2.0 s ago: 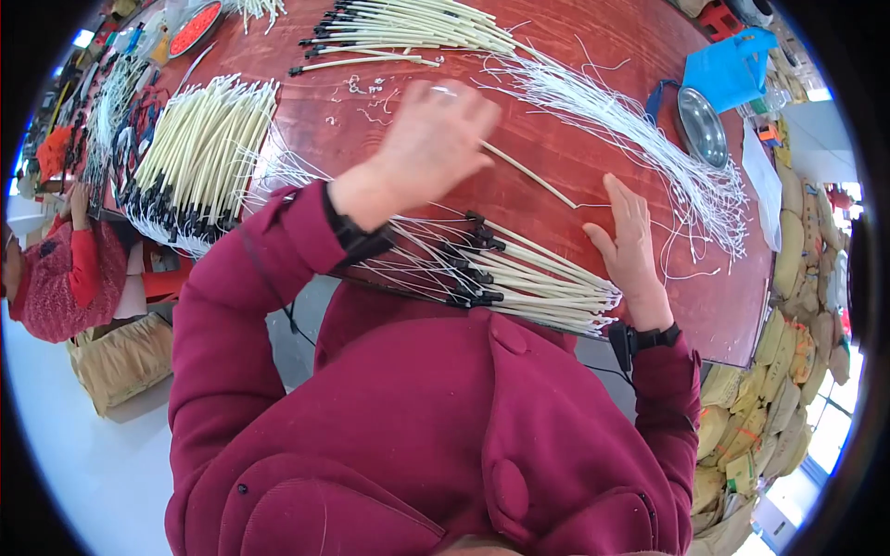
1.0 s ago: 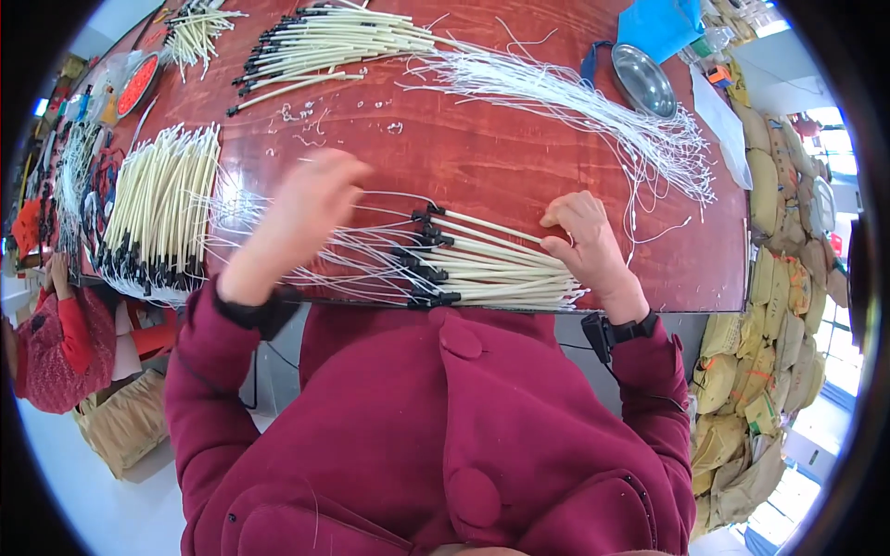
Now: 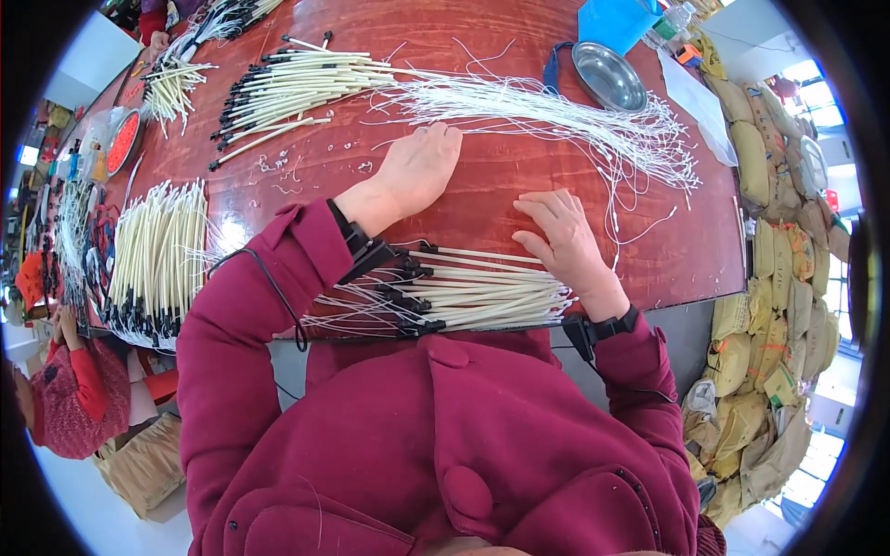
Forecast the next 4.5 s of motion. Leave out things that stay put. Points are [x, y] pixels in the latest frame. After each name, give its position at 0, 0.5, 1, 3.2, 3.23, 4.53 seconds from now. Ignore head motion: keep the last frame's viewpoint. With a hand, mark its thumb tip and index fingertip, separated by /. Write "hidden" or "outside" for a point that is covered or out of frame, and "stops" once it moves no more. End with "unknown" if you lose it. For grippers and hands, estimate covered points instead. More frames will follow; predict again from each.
cream tube with black tip: hidden hidden hidden [273, 242] [273, 243] [415, 187]
thin white string: hidden hidden [479, 172] [436, 190] [436, 191] [496, 184]
left hand: [451, 152]/[447, 145] [459, 128]/[454, 122] [371, 220]/[381, 213] [307, 228]/[306, 224] [308, 227]/[307, 224] [348, 190]/[335, 172]
right hand: [519, 236]/[520, 207] [517, 233]/[517, 205] [533, 211]/[534, 169] [509, 224]/[519, 175] [509, 225]/[519, 175] [496, 208]/[494, 157]

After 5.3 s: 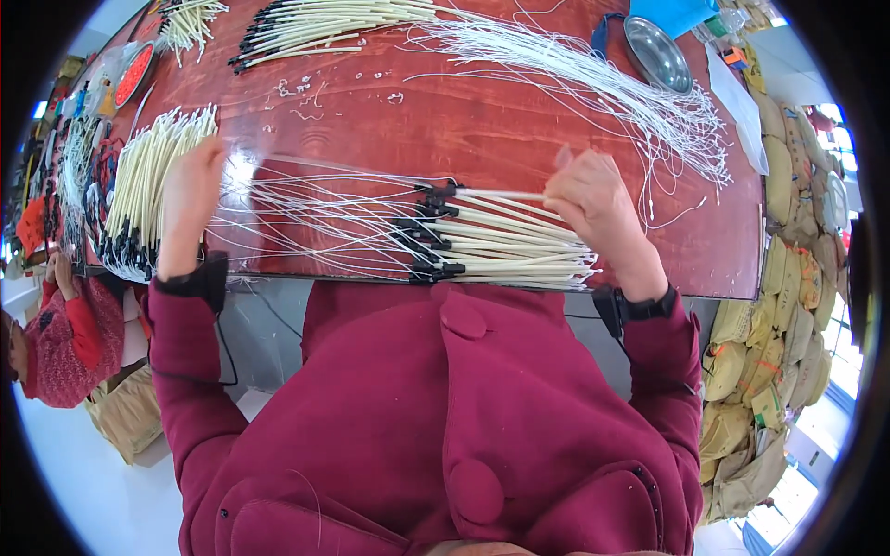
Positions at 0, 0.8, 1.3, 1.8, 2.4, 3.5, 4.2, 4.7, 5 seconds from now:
cream tube with black tip: [498, 193] [516, 205] stops
thin white string: hidden [511, 115] [483, 131] [466, 133] [467, 135] [456, 132] stops
left hand: [220, 157]/[217, 149] [415, 130]/[419, 122] [371, 153]/[376, 148] [352, 132]/[345, 122] [351, 56]/[355, 46] [302, 147]/[308, 139] [315, 142]/[318, 134] stops
right hand: [550, 205]/[556, 198] [556, 172]/[559, 126] [535, 166]/[534, 116] [555, 179]/[554, 138] [553, 177]/[557, 139] [556, 166]/[554, 138] [551, 168]/[553, 138] unknown

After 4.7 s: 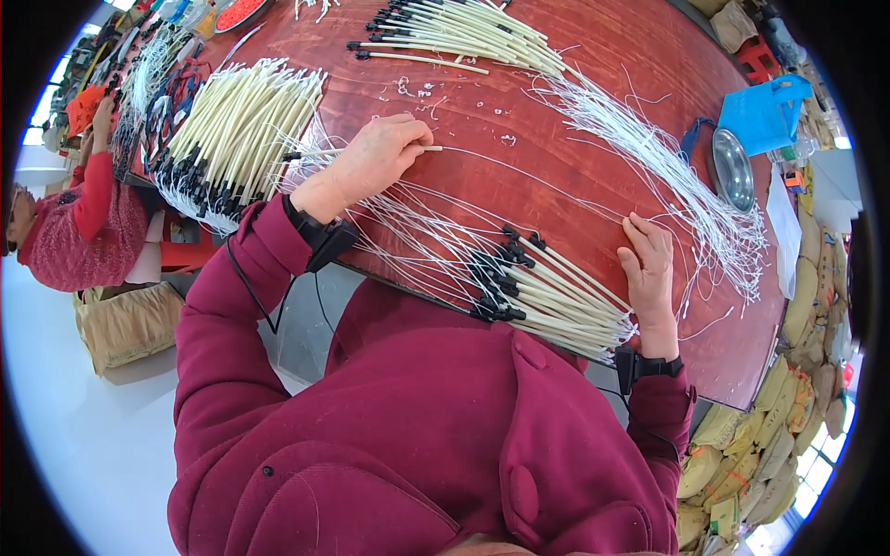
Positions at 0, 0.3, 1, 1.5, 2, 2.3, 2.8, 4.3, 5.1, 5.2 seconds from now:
cream tube with black tip: [364, 150] [366, 147] [375, 139] [522, 177] [533, 177] [550, 190] [571, 225] [577, 269] stops
thin white string: [544, 181] [544, 180] [549, 182] [608, 204] [597, 208] [549, 193] [444, 170] hidden hidden hidden
thin white string: hidden hidden hidden hidden hidden hidden hidden [579, 195] [561, 199] [552, 196]
left hand: [418, 147]/[424, 140] [422, 144]/[428, 136] [434, 140]/[439, 135] [576, 230]/[582, 222] [476, 156]/[479, 139] [509, 179]/[513, 162] [359, 134]/[353, 138] [489, 175]/[488, 168] [482, 161]/[476, 145] [478, 134]/[472, 119]

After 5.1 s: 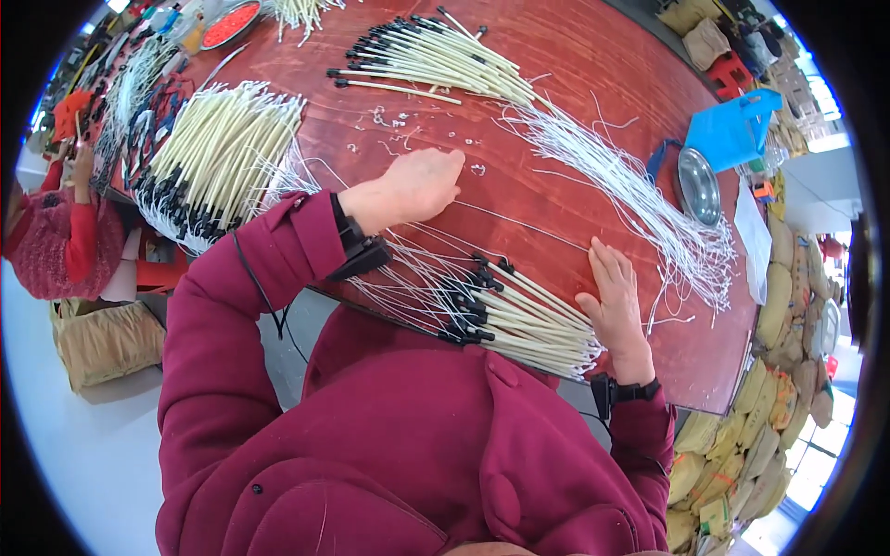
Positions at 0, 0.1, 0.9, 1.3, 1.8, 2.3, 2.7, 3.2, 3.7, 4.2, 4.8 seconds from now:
cream tube with black tip: [399, 89] [399, 89] [354, 138] [351, 183] [350, 185] [375, 179] [495, 197] [504, 204] [508, 237] [539, 293] [561, 274]
thin white string: [528, 225] [520, 222] [520, 221] [512, 224] [517, 224] [522, 224] [580, 248] [517, 223] [441, 197] [419, 228] [479, 251]
left hand: [452, 189]/[446, 174] [448, 163]/[443, 148] [412, 144]/[414, 136] [404, 188]/[405, 183] [406, 188]/[406, 183] [434, 192]/[439, 182] [549, 248]/[552, 234] [451, 186]/[452, 173] [430, 182]/[443, 157] [319, 173]/[323, 141] [533, 175]/[531, 162]

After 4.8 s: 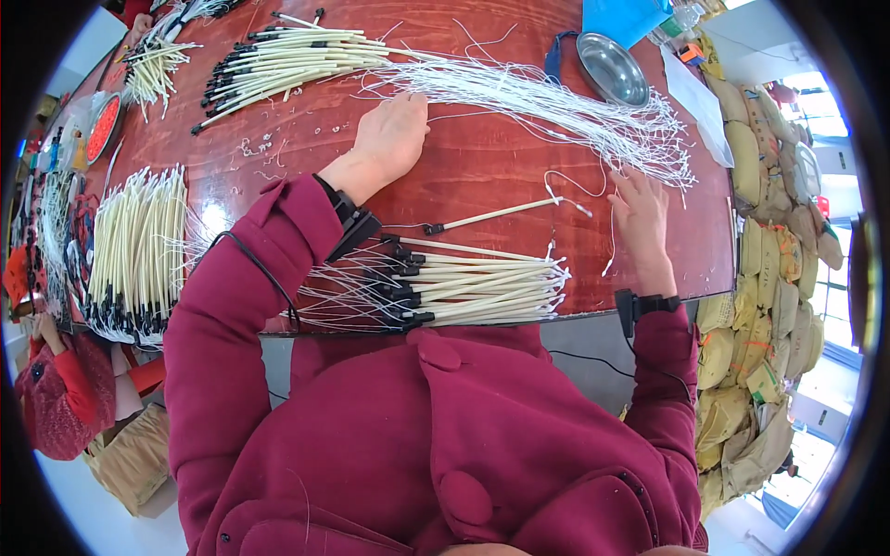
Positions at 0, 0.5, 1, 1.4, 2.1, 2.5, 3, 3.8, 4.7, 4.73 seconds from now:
cream tube with black tip: [494, 214] [494, 208] [480, 253] [467, 248] hidden hidden hidden hidden hidden hidden
thin white string: hidden [473, 128] [473, 128] [476, 134] [428, 170] [430, 161] [429, 169] [434, 173] [424, 169] [424, 169]
left hand: [423, 128]/[415, 117] [468, 196]/[465, 181] [447, 258]/[443, 242] [402, 162]/[403, 154] [326, 195]/[330, 187] [319, 193]/[325, 185] [326, 188]/[330, 178] [315, 76]/[318, 67] [299, 202]/[297, 197] [300, 203]/[298, 198]
right hand: [608, 198]/[607, 172] [559, 196]/[552, 170] [576, 191]/[578, 163] [538, 186]/[536, 149] [511, 203]/[511, 154] [513, 199]/[514, 143] [519, 208]/[523, 156] [517, 211]/[525, 164] [508, 206]/[522, 160] [507, 206]/[522, 160]

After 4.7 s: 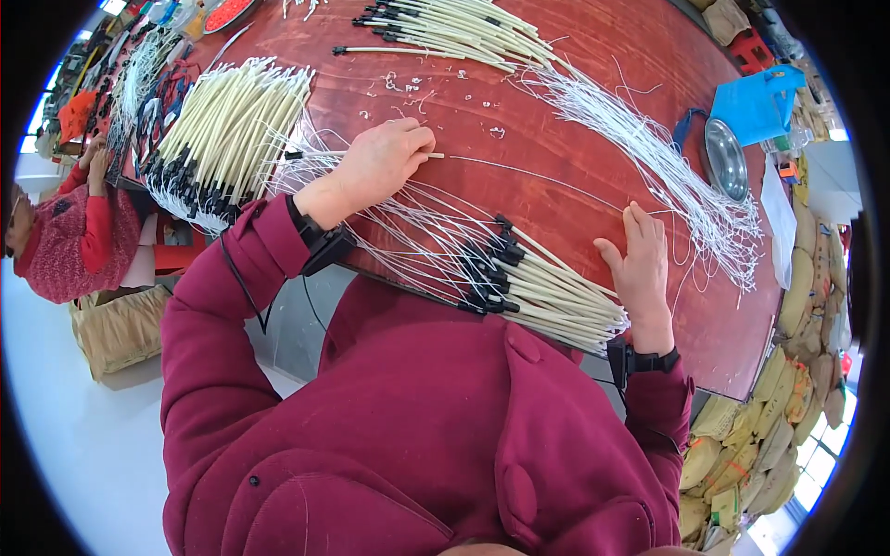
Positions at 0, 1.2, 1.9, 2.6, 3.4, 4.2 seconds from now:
cream tube with black tip: [364, 153] [519, 193] [519, 189] [540, 181] [554, 217] [555, 257]
thin white string: [542, 177] [602, 205] [652, 211] [478, 160] [635, 205] hidden
left hand: [423, 155]/[423, 149] [572, 226]/[578, 206] [468, 170]/[467, 159] [464, 190]/[474, 196] [181, 125]/[189, 127] [572, 204]/[581, 189]
right hand: [601, 242]/[629, 207] [587, 241]/[608, 199] [569, 214]/[570, 187] [574, 222]/[580, 219] [601, 268]/[610, 267] [625, 268]/[624, 244]

